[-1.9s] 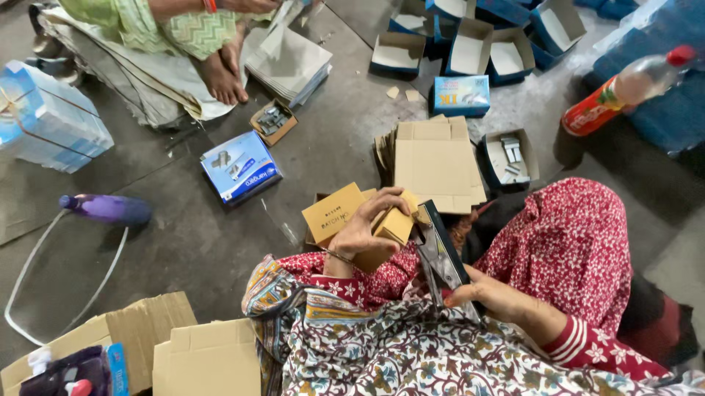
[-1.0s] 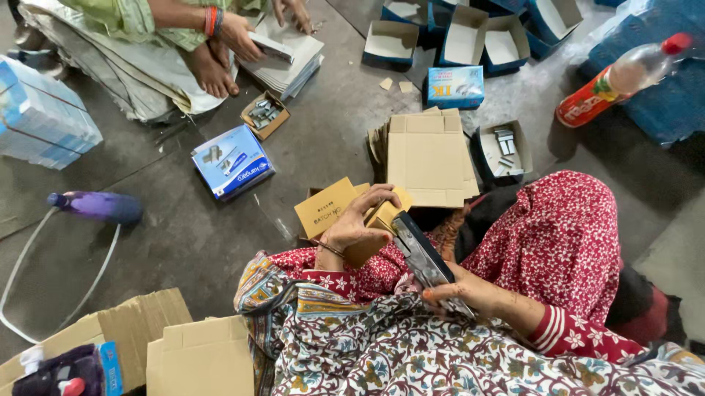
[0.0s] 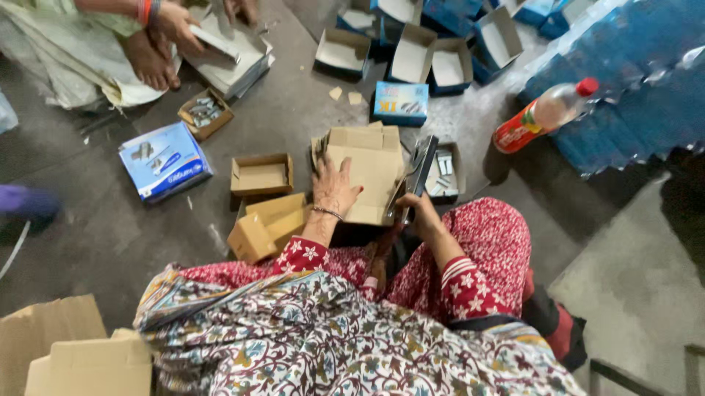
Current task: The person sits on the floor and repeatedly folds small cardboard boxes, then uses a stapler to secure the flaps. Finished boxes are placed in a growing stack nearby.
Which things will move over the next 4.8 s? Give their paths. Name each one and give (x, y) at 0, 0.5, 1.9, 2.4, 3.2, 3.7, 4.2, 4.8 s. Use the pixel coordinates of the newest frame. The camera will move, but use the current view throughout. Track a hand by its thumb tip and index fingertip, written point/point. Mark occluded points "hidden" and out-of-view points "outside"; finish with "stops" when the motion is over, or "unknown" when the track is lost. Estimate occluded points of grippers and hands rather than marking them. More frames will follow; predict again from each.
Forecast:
metal plier stapler: (414, 176) (415, 168) (435, 168) (347, 171) (341, 185) stops
brown cardboard folding box: (366, 174) (364, 170) (356, 157) (336, 237) (354, 248) (343, 260) (345, 262) (290, 232)
left hand: (370, 184)/(351, 143) (375, 160)/(376, 138) (338, 138)/(333, 132) (302, 205)/(304, 186) (303, 225)/(309, 213) (312, 220)/(316, 201) (298, 230)/(334, 208) (218, 215)/(256, 184)
right hand: (391, 189)/(390, 181) (392, 183)/(390, 179) (410, 181)/(408, 153) (360, 184)/(365, 146) (364, 206)/(359, 200) (327, 226)/(339, 211) (326, 220)/(332, 208) (394, 210)/(428, 188)

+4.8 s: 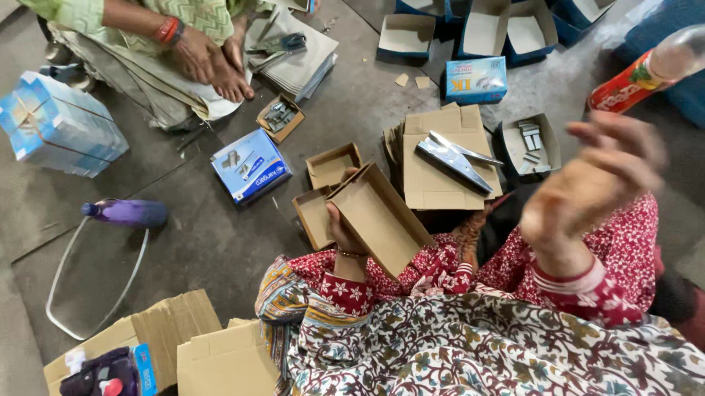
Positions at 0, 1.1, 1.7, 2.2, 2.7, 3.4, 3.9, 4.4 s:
metal plier stapler: (455, 161) (491, 202) (459, 233) (439, 232) (440, 222) (443, 229) (437, 259) (431, 224)
brown cardboard folding box: (380, 220) (378, 200) (369, 208) (377, 209) (383, 211) (395, 213) (393, 213) (377, 189)
left hand: (326, 204)/(354, 172) (356, 190)/(368, 149) (334, 208)/(358, 166) (370, 228)/(378, 176) (395, 228)/(394, 181) (409, 249)/(403, 200) (403, 245)/(404, 197) (391, 217)/(376, 167)
right hand: (536, 173)/(577, 144) (501, 210)/(454, 204) (477, 281)/(443, 264) (449, 279)/(428, 267) (453, 261)/(431, 244) (452, 282)/(443, 273) (456, 307)/(430, 281) (435, 262)/(428, 227)

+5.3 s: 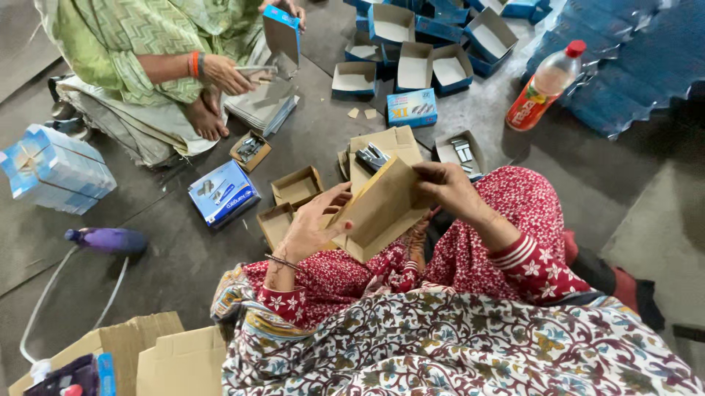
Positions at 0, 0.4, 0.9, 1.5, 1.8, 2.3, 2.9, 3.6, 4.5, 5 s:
metal plier stapler: (372, 157) (372, 157) (372, 157) (372, 157) (372, 157) (372, 157) (372, 157) (398, 144) (389, 177) (382, 193)
brown cardboard folding box: (380, 209) (426, 263) (472, 248) (395, 138) (381, 147) (405, 129) (349, 110) (348, 105) (358, 110) (352, 123)
left hand: (349, 227)/(347, 184) (394, 225)/(427, 180) (443, 190)/(525, 157) (377, 135)/(382, 108) (370, 150)/(358, 125) (394, 122)/(407, 128) (315, 125)/(331, 119) (330, 172)/(326, 150) (353, 196)/(347, 163) (354, 197)/(346, 165)
right hand: (414, 182)/(406, 167) (452, 218)/(436, 202) (523, 166)/(485, 146) (415, 99)/(409, 77) (392, 128)/(389, 125) (411, 122)/(414, 118) (401, 160)/(400, 146) (418, 151)/(381, 163) (416, 201)/(386, 203) (413, 223)/(377, 218)

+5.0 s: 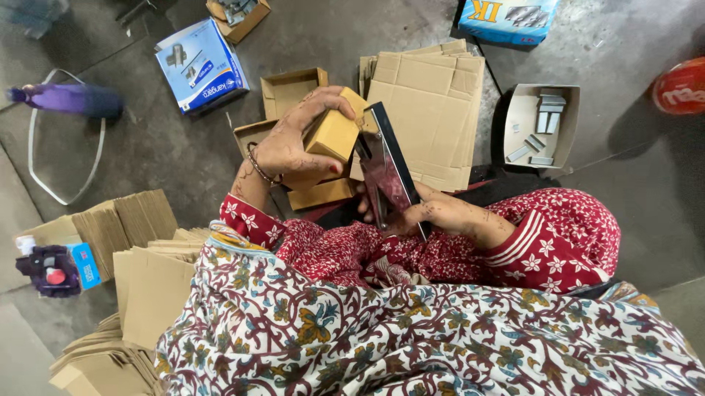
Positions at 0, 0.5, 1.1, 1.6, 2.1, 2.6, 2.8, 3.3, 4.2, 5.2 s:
metal plier stapler: (388, 167) (376, 185) (437, 87) (437, 86) (432, 91) (428, 93) (426, 94) (422, 97) (412, 106) (412, 138)
brown cardboard folding box: (334, 132) (337, 134) (292, 160) (303, 159) stops
brown cardboard folding box: (422, 119) (422, 119) (422, 119) (410, 129) (316, 60) (425, 120) (441, 145) (436, 173) (365, 141) (363, 135)
left hand: (343, 174)/(347, 116) (344, 180)/(352, 127) (324, 159)/(307, 125) (392, 163)/(395, 114) (289, 82)/(240, 47) (367, 117)/(367, 78) (356, 115)/(363, 89) (394, 117)/(396, 91) (303, 86)/(341, 64) (341, 145)/(347, 97)
right hand: (410, 227)/(372, 195) (380, 239)/(379, 232) (432, 142)/(441, 114) (432, 138)/(445, 119) (438, 137)/(463, 86) (467, 85)/(472, 54) (462, 94)/(466, 59) (408, 137)/(432, 97) (427, 153)/(445, 90) (419, 176)/(389, 178)

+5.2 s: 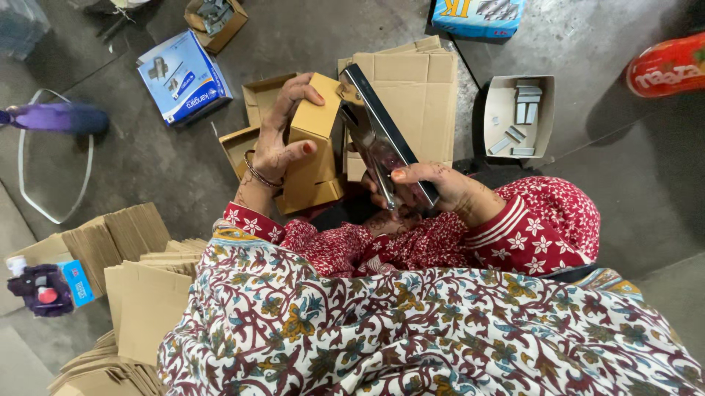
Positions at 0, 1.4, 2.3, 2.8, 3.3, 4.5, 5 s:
metal plier stapler: (383, 137) (367, 159) (384, 94) (384, 94) (384, 94) (389, 109) (379, 143)
brown cardboard folding box: (314, 137) (293, 104) (390, 133) (382, 165) (371, 156) (310, 129) (294, 127)
left hand: (312, 149)/(318, 101) (306, 142)/(296, 84) (342, 151)/(351, 106) (354, 146)/(381, 119) (346, 130)/(352, 98) (261, 99)/(295, 73) (276, 157)/(287, 98)
right hand: (395, 174)/(367, 178) (376, 196)/(355, 154) (430, 93)/(422, 105) (412, 111)/(389, 107) (384, 131)/(389, 109) (401, 147)/(418, 104) (403, 169)/(366, 179)

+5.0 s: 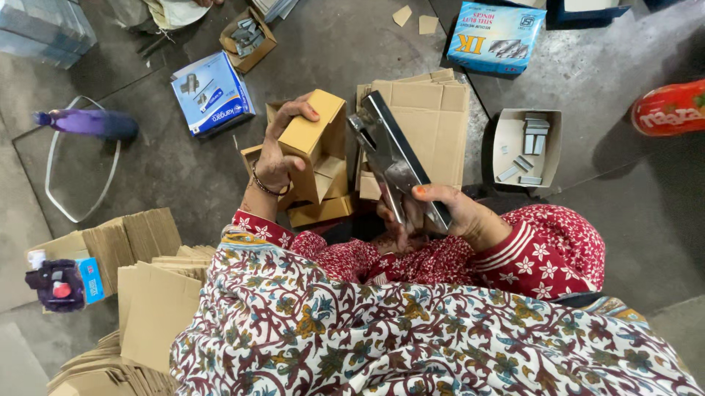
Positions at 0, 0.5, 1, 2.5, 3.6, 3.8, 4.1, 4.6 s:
metal plier stapler: (397, 163) (394, 165) (380, 183) (420, 116) (423, 120) (429, 112) (464, 85) hidden
brown cardboard folding box: (316, 143) (328, 145) (330, 150) (288, 176) stops
brown cardboard folding box: (421, 130) (421, 130) (421, 130) (421, 130) (429, 136) (419, 138) (354, 89) (418, 136)
left hand: (299, 170)/(312, 116) (325, 186)/(333, 137) (327, 189)/(338, 144) (410, 162)/(401, 111) (402, 142)/(415, 111) (404, 137)/(381, 97) (324, 100)/(324, 93) (378, 129)/(383, 119)
right hand: (417, 188)/(381, 196) (406, 202)/(382, 199) (386, 227)/(365, 210) (419, 146)/(443, 109) (429, 155)/(451, 121) (437, 150)/(457, 121) (457, 123)/(488, 78) (498, 91)/(470, 78)

